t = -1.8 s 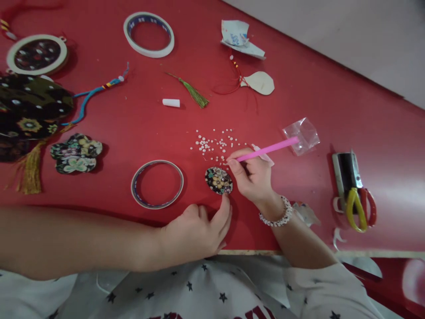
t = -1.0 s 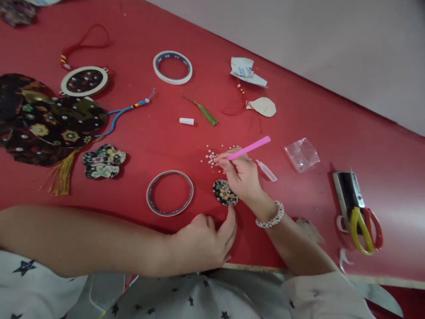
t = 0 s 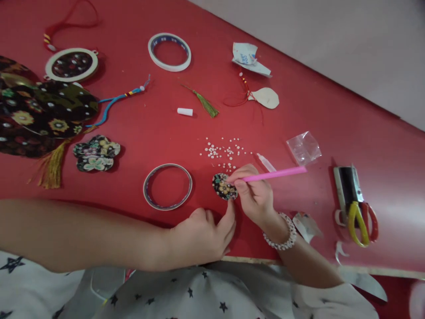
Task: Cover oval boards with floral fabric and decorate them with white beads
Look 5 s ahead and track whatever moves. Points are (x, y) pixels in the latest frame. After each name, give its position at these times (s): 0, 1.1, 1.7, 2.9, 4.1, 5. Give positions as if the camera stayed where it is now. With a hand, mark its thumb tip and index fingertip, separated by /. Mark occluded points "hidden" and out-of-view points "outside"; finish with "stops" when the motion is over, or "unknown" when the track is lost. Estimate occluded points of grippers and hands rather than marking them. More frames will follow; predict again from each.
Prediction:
pink bead picker pen: (267, 175) (260, 172) (290, 180) (271, 198) (258, 210) (262, 200)
small translucent glue tube: (266, 163) (266, 163) (267, 164) (230, 184) stops
left hand: (231, 243)/(235, 214) (228, 238)/(235, 214) (228, 242)/(235, 214) (227, 238)/(234, 214) (225, 237)/(232, 216) (224, 235)/(232, 216)
right hand: (237, 178)/(228, 182) (230, 176)/(222, 178) (267, 166)/(275, 159) (238, 184)/(237, 182) (234, 187)/(227, 189) (237, 185)/(231, 186)

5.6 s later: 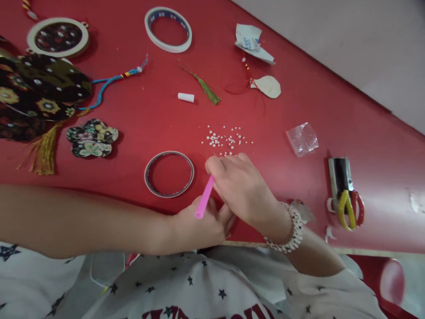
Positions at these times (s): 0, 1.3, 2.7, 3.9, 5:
pink bead picker pen: (207, 192) (280, 176) (247, 129) (261, 171) (257, 194)
left hand: (225, 221)/(227, 211) (234, 230)/(237, 201) (236, 232)/(236, 202) (232, 229)/(234, 202) (228, 230)/(236, 212)
right hand: (223, 174)/(213, 180) (266, 162)/(270, 155) (222, 124)/(222, 138) (232, 163)/(231, 176) (238, 189)/(240, 177)

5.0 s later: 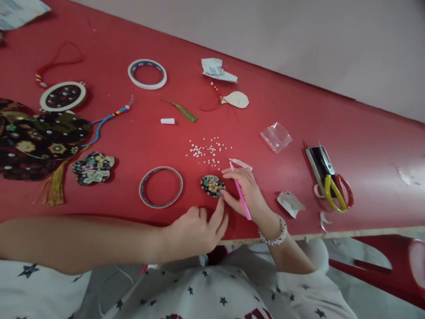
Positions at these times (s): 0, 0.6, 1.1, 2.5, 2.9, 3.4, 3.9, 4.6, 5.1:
pink bead picker pen: (240, 191) (235, 194) (248, 193) (252, 184) (252, 188) (250, 190) (253, 192) (241, 200) (210, 196)
small translucent glue tube: (242, 164) (242, 164) (242, 164) (229, 174) (226, 176) (224, 178) (225, 178) (223, 178) (225, 176)
left hand: (220, 229)/(226, 211) (216, 276)/(229, 264) (217, 270)/(227, 262) (223, 230)/(219, 191) (223, 228)/(219, 190) (223, 229)/(219, 189) (223, 228)/(220, 189) (224, 229)/(220, 189) (225, 228)/(218, 193)
right hand: (224, 190)/(223, 179) (218, 199)/(218, 183) (230, 185)/(234, 179) (236, 173)/(232, 173) (232, 176)/(230, 177) (230, 176)/(229, 179) (230, 176)/(230, 181) (234, 180)/(232, 186) (228, 176)/(227, 184)

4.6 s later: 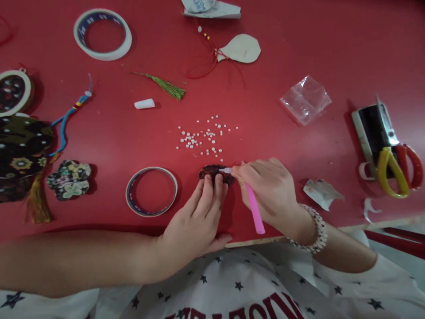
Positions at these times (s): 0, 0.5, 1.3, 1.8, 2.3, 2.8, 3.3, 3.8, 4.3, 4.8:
pink bead picker pen: (252, 199) (210, 201) (294, 177) (361, 159) hidden (272, 183) (281, 188) (272, 196) (270, 196) (260, 211)
small translucent glue tube: (228, 170) (230, 168) (234, 164) (272, 142) (342, 101) (226, 174) (230, 178) stops
left hand: (233, 232)/(224, 185) (233, 232)/(222, 190) (232, 232)/(225, 187) (232, 233)/(231, 190) (233, 233)/(233, 193) (232, 234)/(228, 197) (232, 234)/(232, 197) (232, 236)/(240, 199) (232, 235)/(236, 197) (232, 236)/(235, 197)
right hand: (242, 173)/(240, 181) (232, 171)/(231, 182) (242, 164)/(241, 164) unknown

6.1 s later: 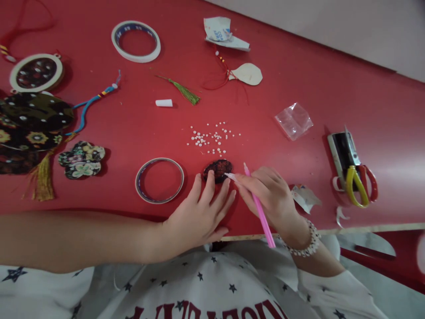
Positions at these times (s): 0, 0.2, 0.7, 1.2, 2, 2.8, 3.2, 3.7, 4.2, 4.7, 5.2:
pink bead picker pen: (259, 206) (281, 216) (284, 228) (274, 217) (260, 203) (264, 209) (258, 202) (259, 205) (253, 206) (259, 207) (268, 185)
small translucent glue tube: (232, 176) (245, 174) (242, 182) (237, 181) (234, 178) (236, 180) (230, 176) (231, 178) (228, 178) (231, 181) (242, 165)
right hand: (241, 184)/(233, 177) (255, 185)/(247, 176) (255, 192)/(246, 184) (244, 187)/(239, 181) (236, 183)/(232, 179) (246, 186)/(235, 182) (240, 182)/(229, 176) (241, 185)/(231, 179) (238, 185)/(229, 179) (238, 188)/(231, 183) (249, 172)/(243, 165)

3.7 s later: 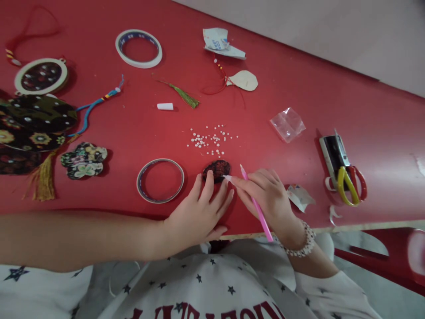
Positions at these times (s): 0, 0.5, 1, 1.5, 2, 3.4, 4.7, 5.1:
pink bead picker pen: (256, 204) (251, 204) (256, 205) (265, 184) (272, 152) (229, 123) (235, 149) (246, 133)
small translucent glue tube: (230, 178) (226, 178) (230, 181) (240, 165) (255, 143) (256, 138) stops
left hand: (229, 226)/(232, 192) (228, 226)/(232, 192) (228, 226)/(231, 192) (229, 226)/(232, 191) (228, 228)/(233, 193) (224, 222)/(213, 222) (233, 235)/(215, 221) (233, 231)/(216, 220)
right hand: (239, 184)/(230, 179) (236, 184)/(227, 179) (236, 187)/(229, 183) (247, 172)/(241, 166) (260, 142)/(261, 134) (208, 132)/(206, 139) (220, 140)/(213, 142) (225, 142)/(218, 144)

